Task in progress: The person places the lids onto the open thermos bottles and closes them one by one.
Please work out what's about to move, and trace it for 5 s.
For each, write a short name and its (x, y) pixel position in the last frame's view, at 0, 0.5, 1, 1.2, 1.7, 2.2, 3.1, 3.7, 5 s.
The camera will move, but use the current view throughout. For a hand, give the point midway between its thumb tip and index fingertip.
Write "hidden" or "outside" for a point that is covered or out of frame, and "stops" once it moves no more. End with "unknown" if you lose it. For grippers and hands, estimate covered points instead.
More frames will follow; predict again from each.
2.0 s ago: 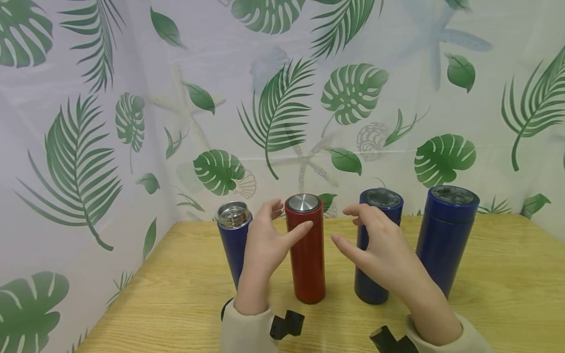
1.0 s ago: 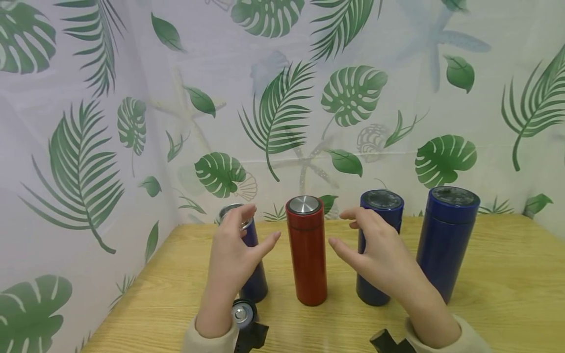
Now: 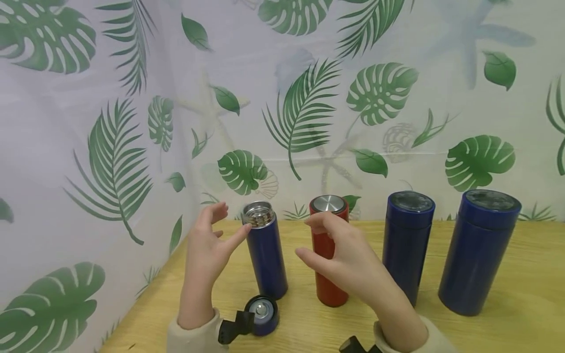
small blue thermos bottle: (267, 254) (267, 254) (267, 254) (267, 254) (267, 254) (267, 254) (266, 253) (267, 257) (306, 287)
blue thermos lid with black top: (261, 315) (261, 315) (261, 315) (261, 315) (257, 318) (264, 325) (292, 308) (317, 271) (360, 238)
left hand: (251, 213) (248, 212) (250, 215) (250, 215) (254, 218) (262, 220) (271, 216) (271, 219) (314, 243)
right hand: (308, 234) (276, 265) (264, 292) (261, 296) (261, 310) (272, 315) (302, 300) (320, 266) (356, 232)

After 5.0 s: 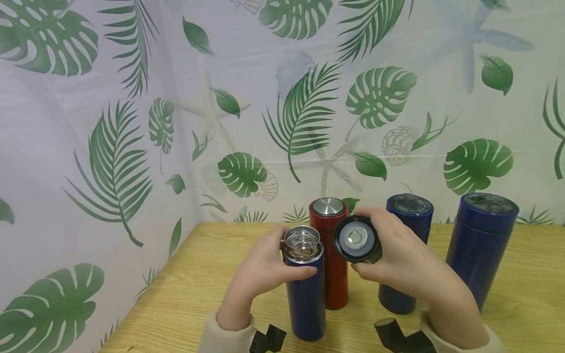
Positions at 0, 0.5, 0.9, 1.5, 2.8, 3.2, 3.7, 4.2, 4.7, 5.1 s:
small blue thermos bottle: (305, 288) (329, 295) (342, 299) (356, 301) stops
blue thermos lid with black top: (358, 239) (372, 241) (388, 241) (378, 234) (356, 247) stops
left hand: (314, 245) (336, 251) (349, 253) (362, 256) (358, 252) (361, 252) (363, 252) (362, 251) (363, 252) (361, 247)
right hand: (355, 234) (366, 233) (379, 231) (371, 229) (354, 240) (359, 243) (358, 242) (357, 235) stops

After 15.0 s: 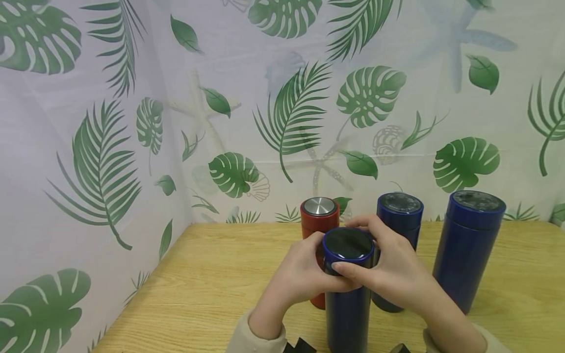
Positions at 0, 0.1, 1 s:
small blue thermos bottle: (348, 305) (348, 305) (314, 293)
blue thermos lid with black top: (348, 251) (348, 251) (309, 241)
left hand: (352, 256) (352, 255) (324, 242)

